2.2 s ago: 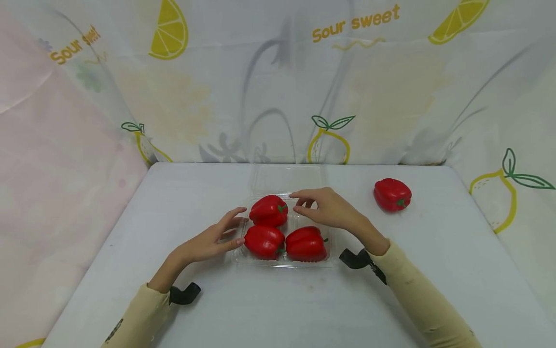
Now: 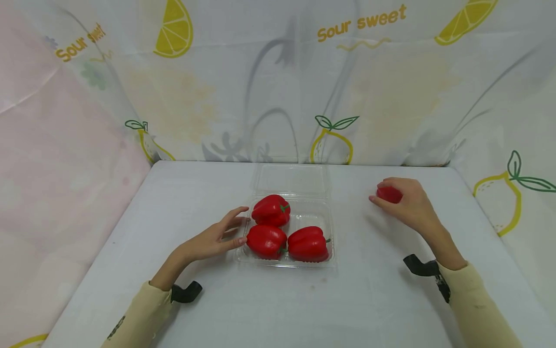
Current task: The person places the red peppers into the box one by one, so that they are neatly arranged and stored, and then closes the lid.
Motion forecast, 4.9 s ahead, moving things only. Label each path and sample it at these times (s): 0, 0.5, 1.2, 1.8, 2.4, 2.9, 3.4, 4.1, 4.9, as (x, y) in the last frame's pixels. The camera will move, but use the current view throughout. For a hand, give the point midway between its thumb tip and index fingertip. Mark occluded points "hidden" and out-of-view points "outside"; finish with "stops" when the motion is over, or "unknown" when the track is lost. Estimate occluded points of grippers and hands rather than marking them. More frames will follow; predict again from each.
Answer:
red bell pepper: (392, 194) (392, 194) (394, 196) (395, 197) (393, 198) (390, 197) (379, 196) (362, 195) (339, 197)
right hand: (371, 194) (381, 195) (390, 196) (392, 197) (392, 199) (390, 198) (381, 198) (363, 197) (341, 199)

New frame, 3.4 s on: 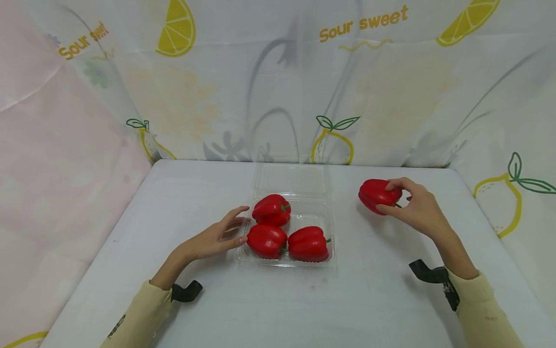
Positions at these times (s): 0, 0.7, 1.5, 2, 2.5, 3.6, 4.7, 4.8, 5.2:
red bell pepper: (380, 196) (362, 195) (340, 197) (329, 200) (318, 203) (309, 207) stops
right hand: (381, 198) (364, 198) (341, 200) (330, 203) (319, 206) (308, 210) stops

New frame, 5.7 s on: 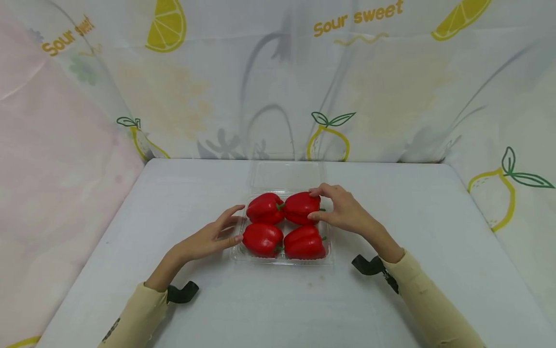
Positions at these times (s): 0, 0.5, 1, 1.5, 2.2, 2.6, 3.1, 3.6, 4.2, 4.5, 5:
right hand: (305, 207) (306, 207) (306, 207) (307, 203) (310, 199) (314, 194) (321, 182) stops

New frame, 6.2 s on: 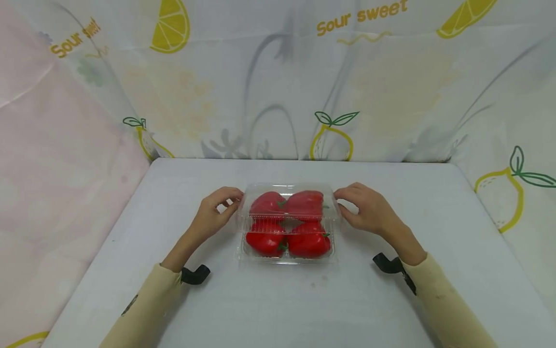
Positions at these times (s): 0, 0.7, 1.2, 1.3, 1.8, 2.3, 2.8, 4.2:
left hand: (236, 201) (235, 213) (237, 219) (237, 219) (237, 232) (237, 240) stops
right hand: (332, 204) (334, 214) (332, 221) (331, 222) (333, 237) (331, 243) stops

